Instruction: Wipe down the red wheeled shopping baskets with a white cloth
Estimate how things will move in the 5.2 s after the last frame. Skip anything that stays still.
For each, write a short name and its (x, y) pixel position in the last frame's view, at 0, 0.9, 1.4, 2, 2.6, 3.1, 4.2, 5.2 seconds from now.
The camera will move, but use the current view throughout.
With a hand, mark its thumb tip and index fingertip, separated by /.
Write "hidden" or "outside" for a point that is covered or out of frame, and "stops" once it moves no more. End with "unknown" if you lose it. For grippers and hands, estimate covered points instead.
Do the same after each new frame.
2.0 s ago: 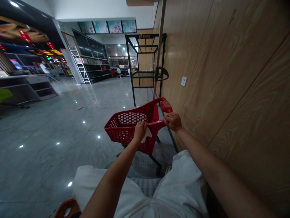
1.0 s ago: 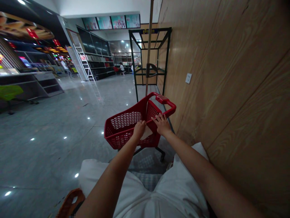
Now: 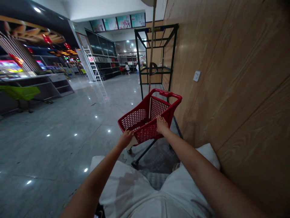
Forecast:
red wheeled shopping basket: (149, 119) (155, 116) (159, 116) (158, 117) (159, 117) (158, 117) (157, 119) (155, 117)
white cloth: (132, 141) (149, 136) (154, 137) (147, 137) (151, 139) (160, 141) (148, 140) (157, 139)
left hand: (132, 135)/(135, 134) (151, 135)/(152, 135) (155, 134)/(156, 134) (149, 135)/(150, 131) (153, 137)/(153, 132) (160, 134)/(163, 131) (151, 138)/(151, 135) (160, 137)/(161, 135)
right hand: (157, 128)/(155, 118) (155, 144)/(153, 132) (159, 145)/(159, 132) (154, 135)/(154, 133) (154, 131)/(154, 128) (166, 142)/(163, 129) (166, 142)/(163, 128) (162, 142)/(161, 128)

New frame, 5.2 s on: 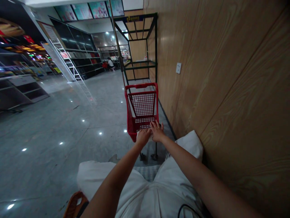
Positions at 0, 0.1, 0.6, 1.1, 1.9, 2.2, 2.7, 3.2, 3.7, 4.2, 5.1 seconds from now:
red wheeled shopping basket: (143, 113) (143, 112) (143, 113) (142, 113) (141, 114) (141, 113) (139, 114) (140, 112) (140, 116) (136, 116) (129, 120)
white cloth: (147, 135) (145, 137) (140, 135) (138, 137) (146, 135) (137, 137) (136, 136) (138, 131) (138, 131) (138, 126) (151, 130)
left hand: (149, 133)/(150, 131) (144, 134)/(147, 130) (150, 133)/(152, 129) (148, 134)/(148, 131) (144, 134)/(146, 130) (139, 135)/(139, 132) (135, 136)/(139, 131) (140, 133)/(144, 128) (136, 130)/(141, 127) (145, 129)/(147, 122) (151, 128)/(152, 124)
right hand: (152, 137)/(149, 123) (154, 137)/(150, 123) (154, 136)/(151, 123) (149, 137)/(147, 124) (150, 138)/(148, 124) (151, 137)/(149, 123) (154, 135)/(151, 123) (145, 140)/(144, 127) (151, 143)/(146, 136) (148, 135)/(150, 126) (157, 132)/(156, 126)

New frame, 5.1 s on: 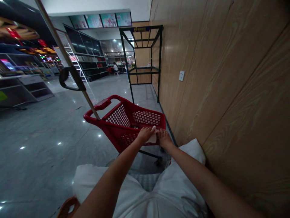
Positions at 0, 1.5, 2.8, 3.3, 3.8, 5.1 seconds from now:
white cloth: (152, 136) (137, 136) (140, 135) (138, 134) (151, 134) (146, 134)
left hand: (152, 134)/(153, 130) (137, 132)/(139, 129) (140, 132)/(142, 130) (138, 132)/(140, 130) (149, 133)/(149, 131) (151, 134)/(151, 132)
right hand: (158, 138)/(157, 131) (152, 144)/(152, 130) stops

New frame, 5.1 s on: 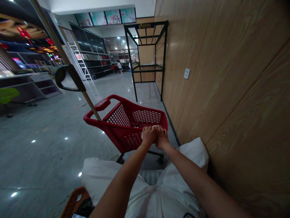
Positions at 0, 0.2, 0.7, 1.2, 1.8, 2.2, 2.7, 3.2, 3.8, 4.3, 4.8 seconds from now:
red wheeled shopping basket: (130, 124) (131, 123) (131, 124) (132, 124) (133, 123) (137, 120) (142, 120) (146, 119) (150, 115) (152, 115) (150, 117)
white cloth: (150, 131) (140, 131) (147, 131) (121, 130) (114, 126) (131, 124) (101, 120) (127, 117) (133, 116) (136, 115) (140, 120)
left hand: (155, 131)/(155, 129) (139, 129)/(139, 128) (152, 130)/(152, 129) (123, 126)/(124, 126) (117, 125)/(119, 121) (133, 124)/(135, 122) (99, 120)/(104, 119) (127, 119)/(128, 117) (131, 117)/(134, 114) (139, 116)/(138, 109) (144, 119)/(144, 114)
right hand: (156, 142)/(156, 128) (158, 141)/(156, 128) (156, 143)/(155, 127) (152, 141)/(153, 126) (150, 136)/(146, 124) (141, 133)/(139, 120) (153, 128)/(151, 117) (137, 130)/(131, 117) (136, 130)/(134, 117) (136, 123)/(137, 111) (152, 122)/(150, 120)

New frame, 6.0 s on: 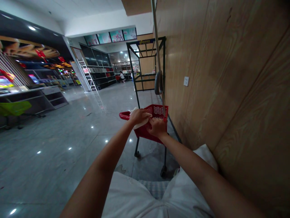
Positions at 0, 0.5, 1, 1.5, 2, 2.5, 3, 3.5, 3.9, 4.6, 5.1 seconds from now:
red wheeled shopping basket: (150, 122) (148, 124) (148, 124) (148, 123) (148, 121) (148, 113) (149, 108) (148, 106) (147, 106) (149, 106) (154, 104)
white cloth: (140, 119) (132, 121) (139, 122) (143, 121) (147, 118) (146, 113) (148, 111) (140, 110) (143, 110) (138, 113) (145, 110)
left hand: (149, 115)/(149, 116) (140, 118)/(142, 115) (146, 119)/(146, 114) (146, 117)/(148, 115) (151, 117)/(153, 114) (151, 113)/(152, 109) (150, 111)/(152, 108) (143, 111)/(146, 108) (145, 110)/(148, 107) (140, 111)/(143, 109) (148, 110)/(150, 109)
right hand: (148, 127)/(148, 120) (153, 124)/(151, 119) (155, 123)/(152, 118) (153, 121)/(152, 117) (154, 117)/(153, 113) (155, 114)/(152, 111) (157, 112)/(154, 109) (156, 109)/(153, 106) (155, 109)/(153, 107) (158, 108)/(156, 106) (152, 107)/(149, 105)

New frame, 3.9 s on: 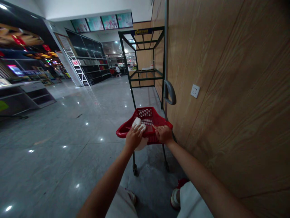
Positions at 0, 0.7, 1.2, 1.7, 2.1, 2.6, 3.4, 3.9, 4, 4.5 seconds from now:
red wheeled shopping basket: (145, 125) (148, 125) (154, 123) (156, 126) (157, 127) (154, 131) (148, 134) stops
white cloth: (140, 132) (132, 136) (143, 131) (153, 137) (158, 135) (164, 140) (145, 145) (152, 148) (147, 149) (152, 151)
left hand: (142, 132)/(146, 127) (135, 133)/(139, 129) (147, 132)/(149, 129) (149, 132)/(151, 132) (156, 136)/(158, 135) (162, 144)/(164, 139) (147, 140)/(151, 135) (151, 140)/(152, 139) (148, 139)/(148, 140) (153, 142)/(151, 140)
right hand: (155, 131)/(152, 126) (160, 129)/(156, 124) (151, 129)/(148, 125) (167, 135)/(164, 135) (159, 141)/(158, 135) (172, 147)/(168, 145) (171, 142)/(167, 142) (173, 141)/(168, 141) (173, 140)/(169, 141) (177, 138)/(172, 139)

